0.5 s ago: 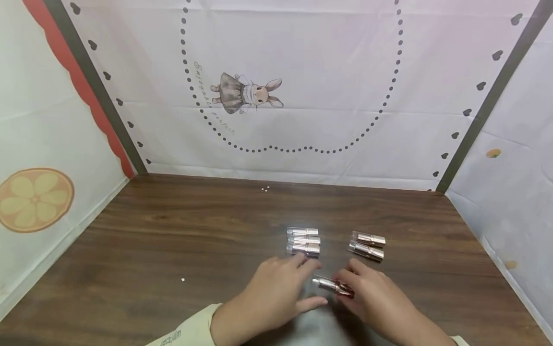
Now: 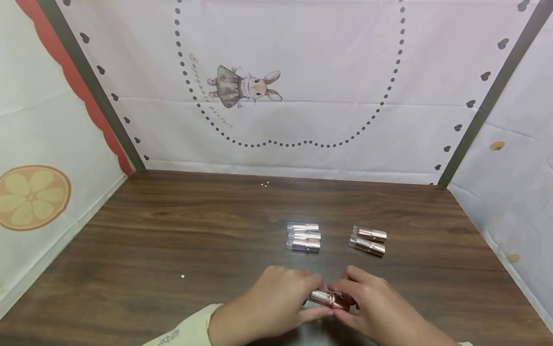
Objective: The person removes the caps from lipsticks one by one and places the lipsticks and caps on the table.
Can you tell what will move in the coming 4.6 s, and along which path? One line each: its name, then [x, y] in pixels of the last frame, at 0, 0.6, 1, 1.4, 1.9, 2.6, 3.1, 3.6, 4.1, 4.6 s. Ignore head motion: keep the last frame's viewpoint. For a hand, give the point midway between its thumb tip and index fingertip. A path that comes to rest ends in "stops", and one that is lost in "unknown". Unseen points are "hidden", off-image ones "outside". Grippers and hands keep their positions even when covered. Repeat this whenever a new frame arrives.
rose-gold lipstick: [369, 247] [369, 247] [369, 247] [369, 247] [369, 247] [369, 247] [369, 247] [369, 247] [366, 248] [361, 267]
clear lipstick cap: [356, 243] [356, 243] [356, 243] [356, 243] [356, 243] [356, 243] [356, 243] [356, 243] [355, 244] [351, 260]
left hand: [312, 302] [314, 307] [316, 303] [318, 301] [307, 296] [302, 290] [300, 293] [297, 301] stops
right hand: [316, 301] [317, 305] [321, 305] [325, 305] [328, 303] [324, 307] [321, 301] [333, 276] [351, 253] [346, 266]

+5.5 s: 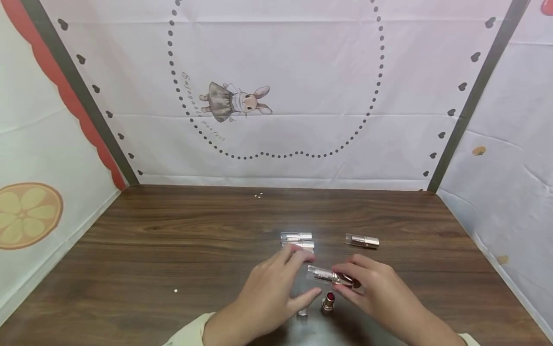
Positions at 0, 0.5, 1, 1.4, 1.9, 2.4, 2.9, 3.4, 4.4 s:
rose-gold lipstick: [337, 278] [326, 284] [323, 287] [322, 287] [323, 287] [329, 275] [331, 279] [330, 287] [328, 292]
clear lipstick cap: [317, 273] [311, 283] [308, 287] [306, 286] [305, 286] [301, 274] [292, 273] [297, 281] [300, 288]
left hand: [307, 274] [310, 285] [309, 285] [308, 286] [306, 285] [296, 273] [290, 272] [289, 279] [290, 288]
right hand: [319, 277] [313, 285] [311, 285] [309, 287] [311, 286] [318, 273] [319, 279] [317, 290] [337, 259]

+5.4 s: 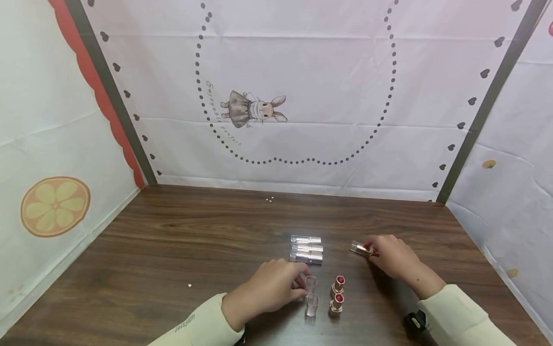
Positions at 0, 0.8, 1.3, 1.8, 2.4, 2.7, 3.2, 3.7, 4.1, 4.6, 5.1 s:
rose-gold lipstick: [365, 251] [347, 251] [335, 266] [331, 271] [332, 272] [333, 271] [341, 263] [345, 260] [342, 265] stops
clear lipstick cap: [356, 247] [331, 245] [315, 264] [313, 269] [311, 271] [310, 272] [311, 262] [306, 253] [305, 257] [307, 261] [309, 265]
left hand: [299, 286] [299, 254] [314, 263] [313, 272] [313, 274] [313, 275] [306, 263] [302, 255] [301, 263] [300, 267] [300, 271]
right hand: [354, 253] [332, 253] [318, 270] [317, 275] [318, 276] [319, 277] [327, 268] [331, 265] [330, 269] [330, 274] [329, 275]

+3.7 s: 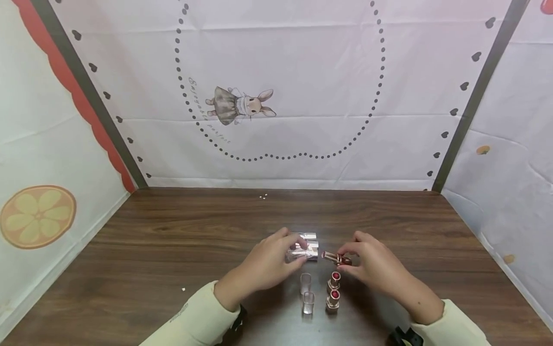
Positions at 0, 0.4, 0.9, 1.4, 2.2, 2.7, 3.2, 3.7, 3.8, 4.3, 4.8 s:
clear lipstick cap: [299, 252] [299, 256] [301, 260] [303, 264] stops
rose-gold lipstick: [306, 254] [306, 254] [306, 254] [306, 254] [306, 254] [305, 253] [301, 256] [300, 259] [300, 258] [312, 252] [326, 256]
clear lipstick cap: [290, 254] [290, 254] [290, 254] [290, 254] [290, 254] [292, 253] [290, 260] [288, 261] [288, 260] [298, 251] [309, 253]
left hand: [295, 254] [295, 262] [294, 266] [294, 270] [284, 251] [280, 258] [278, 259] [275, 262] [275, 260] [286, 249] [298, 252]
right hand: [326, 262] [324, 267] [325, 271] [324, 273] [326, 273] [327, 272] [325, 273] [333, 258] [334, 252] [320, 249] [317, 256]

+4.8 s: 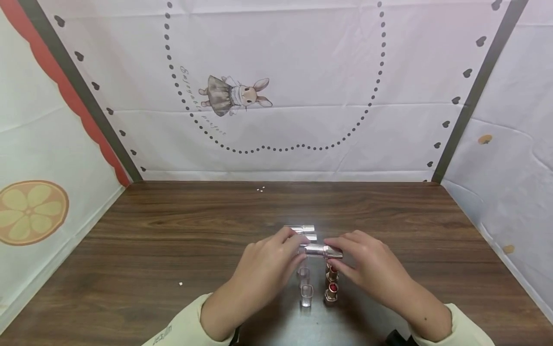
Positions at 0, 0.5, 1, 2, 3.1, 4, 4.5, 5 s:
rose-gold lipstick: [324, 251] [321, 258] [321, 261] [321, 261] [336, 233] [335, 246] stops
clear lipstick cap: [307, 248] [306, 256] [307, 259] [307, 260] [298, 236] [299, 242] [301, 245] [304, 248]
left hand: [295, 247] [304, 257] [308, 260] [307, 261] [292, 235] [293, 245] [293, 248] [285, 238]
right hand: [315, 251] [309, 259] [308, 262] [309, 262] [325, 237] [324, 253] stops

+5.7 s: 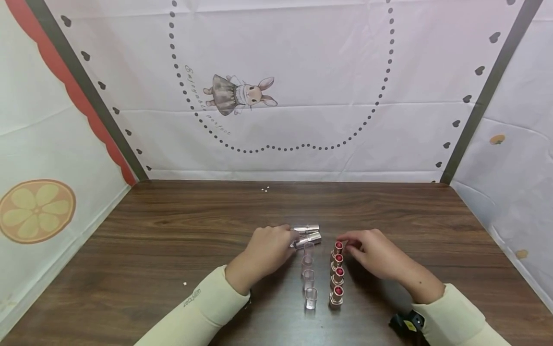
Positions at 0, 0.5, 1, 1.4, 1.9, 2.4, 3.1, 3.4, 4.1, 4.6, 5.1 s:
rose-gold lipstick: [308, 239] [307, 241] [307, 236] [309, 233] [326, 234] [329, 239] [325, 250] [325, 250] [325, 252] [326, 253] [332, 246]
clear lipstick cap: [296, 243] [294, 245] [293, 237] [295, 235] [307, 235] [309, 238] [309, 249] [309, 250] [310, 252] [311, 253] [307, 247]
left hand: [284, 243] [280, 242] [276, 241] [279, 235] [294, 235] [299, 236] [312, 251] [315, 251] [315, 253] [316, 254] [311, 248]
right hand: [331, 242] [331, 240] [332, 239] [332, 236] [322, 232] [320, 241] [314, 251] [314, 251] [315, 253] [316, 253] [321, 249]

